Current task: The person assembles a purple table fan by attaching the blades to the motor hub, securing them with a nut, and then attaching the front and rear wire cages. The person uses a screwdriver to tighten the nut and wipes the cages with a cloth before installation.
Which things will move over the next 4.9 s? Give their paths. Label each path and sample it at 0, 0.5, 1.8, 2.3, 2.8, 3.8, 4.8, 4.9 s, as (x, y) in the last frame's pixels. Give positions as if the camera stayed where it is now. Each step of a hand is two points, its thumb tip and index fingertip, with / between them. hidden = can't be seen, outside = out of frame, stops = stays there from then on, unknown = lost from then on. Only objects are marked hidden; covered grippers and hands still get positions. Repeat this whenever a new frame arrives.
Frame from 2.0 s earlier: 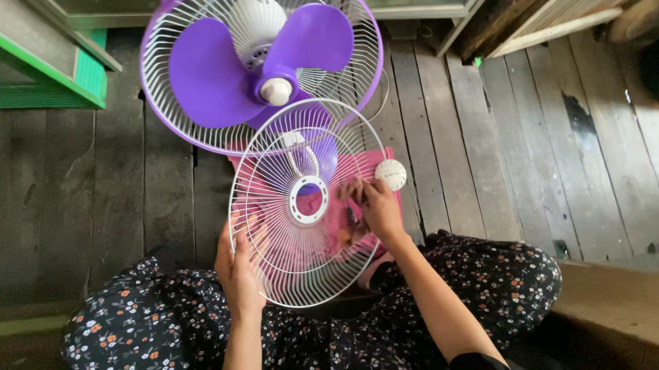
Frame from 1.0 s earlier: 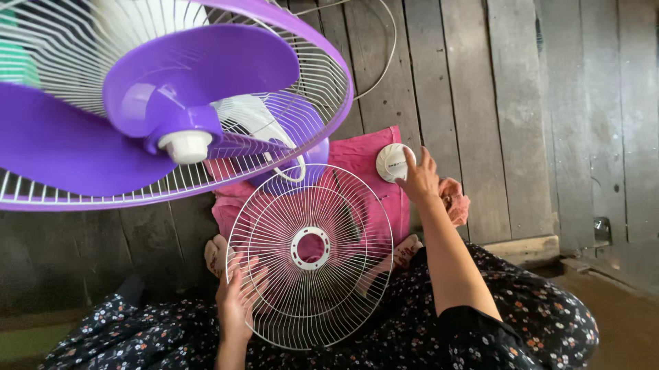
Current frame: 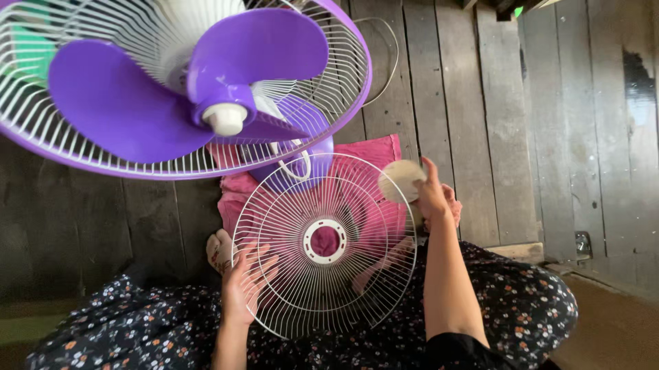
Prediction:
white wire fan cage: (325, 243) (312, 259) (266, 266) (279, 256) (296, 242) (309, 228) (301, 232) (299, 233)
round white center cap: (402, 181) (374, 216) (323, 233) hidden hidden hidden hidden hidden
left hand: (240, 254)/(254, 243) (207, 268)/(234, 250) unknown
right hand: (415, 181)/(423, 162) (419, 226)/(391, 217) (353, 245)/(335, 233) (375, 241)/(360, 230) (387, 222)/(373, 206) (401, 206)/(388, 188) stops

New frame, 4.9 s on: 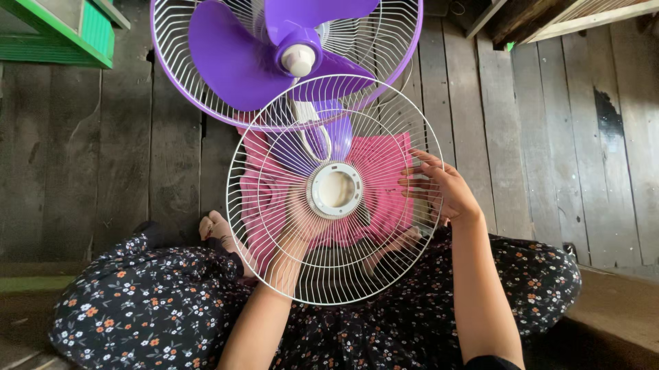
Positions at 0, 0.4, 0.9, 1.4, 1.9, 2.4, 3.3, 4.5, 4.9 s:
white wire fan cage: (336, 190) (336, 192) (335, 191) (335, 190) (334, 190) (334, 191) (336, 195) (334, 205) (330, 205)
right hand: (426, 165)/(413, 152) (424, 168)/(411, 154) (424, 168)/(411, 154) (424, 167)/(411, 153) (424, 166)/(411, 152) (425, 166)/(412, 152) (430, 163)/(413, 158) (398, 183)/(397, 189) (401, 177)/(402, 177)

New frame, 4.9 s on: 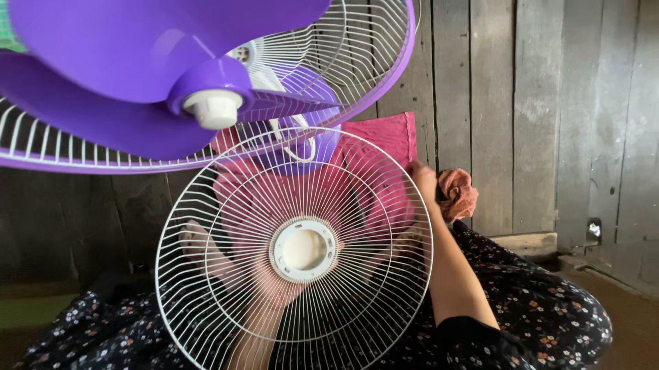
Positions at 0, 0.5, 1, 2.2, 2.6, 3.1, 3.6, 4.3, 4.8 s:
white wire fan cage: (302, 250) (311, 262) (307, 275) (316, 266) (315, 267) (316, 266) (316, 269) (315, 268) (300, 273)
round white center cap: (303, 249) (311, 259) (305, 271) (314, 264) (313, 264) (315, 265) (314, 267) (314, 266) (299, 272)
left hand: (279, 231)/(318, 222) (275, 241)/(319, 234) (266, 255)/(311, 245) (278, 249)/(316, 244) (276, 250)/(317, 244) (280, 251)/(316, 244) (280, 254)/(314, 244) (280, 254)/(313, 243) (263, 254)/(301, 245)
right hand: (407, 168)/(408, 168) (485, 186)/(481, 178) (339, 264)/(336, 251) (332, 274)/(323, 260) (330, 277)/(327, 266) (330, 272)/(333, 264) (332, 273)/(335, 262) (334, 271)/(332, 263) (441, 212)/(441, 203)

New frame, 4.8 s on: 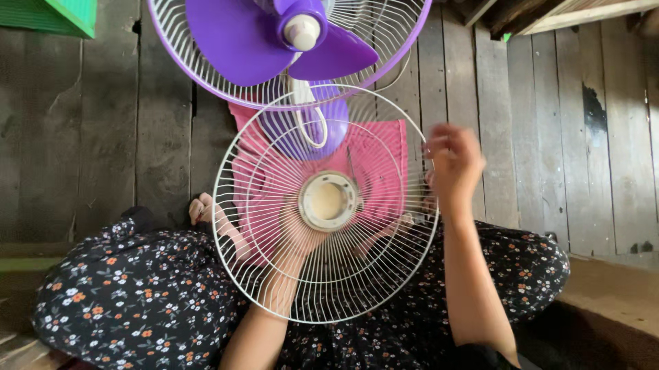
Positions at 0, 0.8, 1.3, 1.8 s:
white wire fan cage: (328, 201) (315, 196) (318, 196) (323, 199)
round white center cap: (327, 200) (315, 193) (319, 194) (322, 197)
black-handled screwdriver: hidden (358, 187) (406, 185) (522, 179)
right hand: (437, 146)/(437, 138) (387, 170)/(391, 168) (413, 166)/(423, 160) (533, 203)/(562, 181)

